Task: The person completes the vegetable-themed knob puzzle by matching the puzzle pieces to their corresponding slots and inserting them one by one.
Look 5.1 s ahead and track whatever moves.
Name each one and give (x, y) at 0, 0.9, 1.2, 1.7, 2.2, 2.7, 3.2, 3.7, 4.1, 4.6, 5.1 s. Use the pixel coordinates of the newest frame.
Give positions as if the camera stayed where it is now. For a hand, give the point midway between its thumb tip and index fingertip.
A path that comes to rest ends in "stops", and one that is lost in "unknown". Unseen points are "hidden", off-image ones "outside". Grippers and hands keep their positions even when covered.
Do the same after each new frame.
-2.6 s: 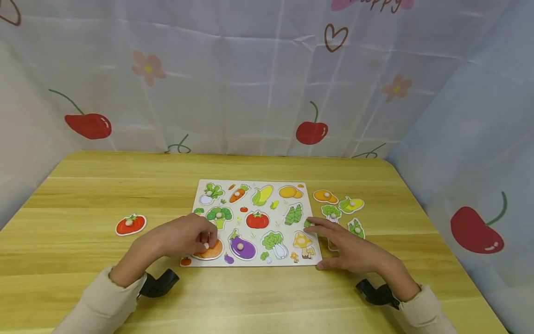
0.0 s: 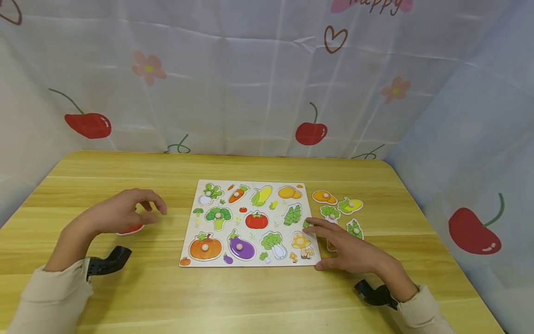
red tomato puzzle piece: (130, 228) (130, 228) (130, 225) (130, 225) (131, 225) (146, 223) (181, 220) (214, 219) (236, 220) (252, 221) (255, 221)
left hand: (163, 217) (133, 223) (130, 225) (131, 226) (134, 226) (148, 223) (183, 221) (216, 219) (239, 219) (255, 220) (259, 221)

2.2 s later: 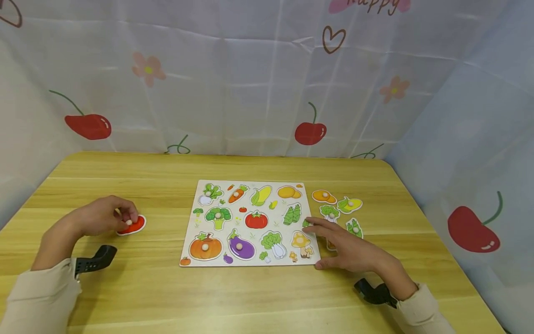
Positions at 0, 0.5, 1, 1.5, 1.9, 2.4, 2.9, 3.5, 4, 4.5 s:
red tomato puzzle piece: (131, 225) (146, 223) (181, 220) (214, 219) (236, 220) (252, 220) stops
left hand: (134, 226) (148, 223) (183, 221) (216, 219) (238, 219) (255, 219) (259, 221) (240, 207) (203, 198) (197, 233)

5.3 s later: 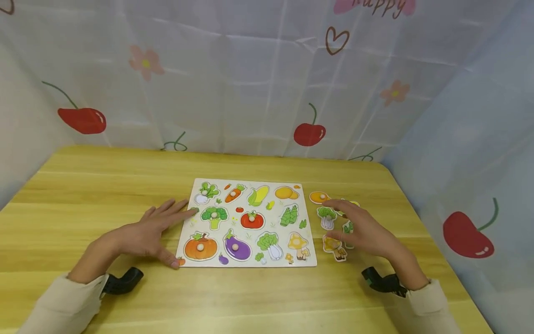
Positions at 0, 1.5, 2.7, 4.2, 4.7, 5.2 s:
green and white cabbage puzzle piece: (327, 218) (327, 217) (305, 221) (271, 243) stops
right hand: (327, 220) (329, 220) (307, 225) (272, 249) (272, 248) (289, 234)

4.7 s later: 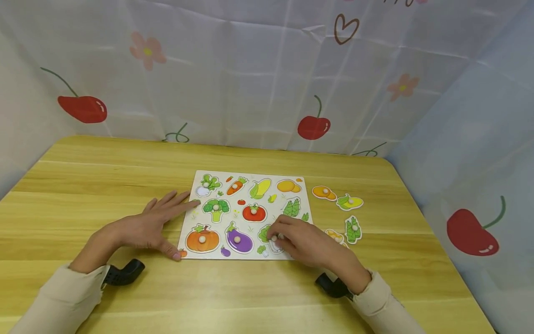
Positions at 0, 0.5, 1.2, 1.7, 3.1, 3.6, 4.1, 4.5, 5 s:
orange mushroom puzzle piece: (335, 238) (335, 238) (335, 238) (336, 242) (336, 238) (326, 229) (314, 231) (305, 236) (301, 238)
right hand: (274, 242) (291, 229) (342, 228) (339, 242) (336, 242) (328, 231) (315, 233) (307, 236) (301, 240)

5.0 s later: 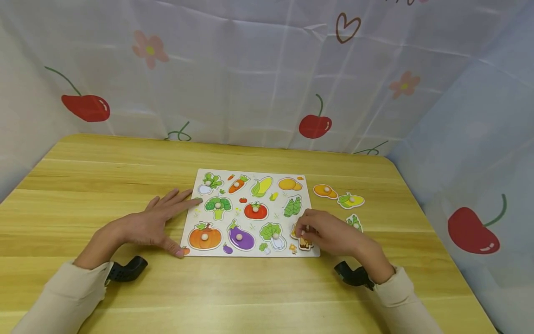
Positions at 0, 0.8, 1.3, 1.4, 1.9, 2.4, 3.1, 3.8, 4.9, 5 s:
green pea pod puzzle piece: (355, 225) (355, 225) (355, 225) (355, 225) (355, 225) (355, 225) (354, 229) (348, 223) (313, 209) (311, 207)
right hand: (302, 238) (305, 235) (315, 227) (316, 227) (330, 222) (349, 225) (356, 228) (351, 224) (318, 209) (315, 208)

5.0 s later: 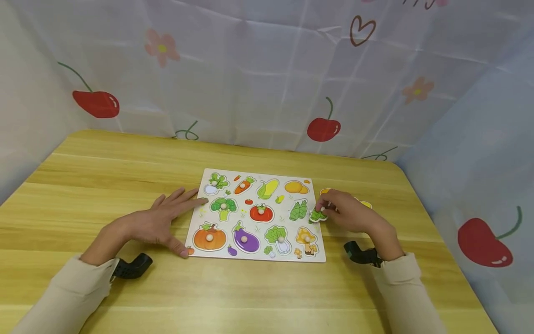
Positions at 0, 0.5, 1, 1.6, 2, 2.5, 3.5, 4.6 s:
green pea pod puzzle piece: (318, 212) (304, 211) (298, 211) stops
right hand: (322, 213) (307, 211) (300, 212) (300, 212) (300, 212) (300, 210) (331, 191) (333, 194)

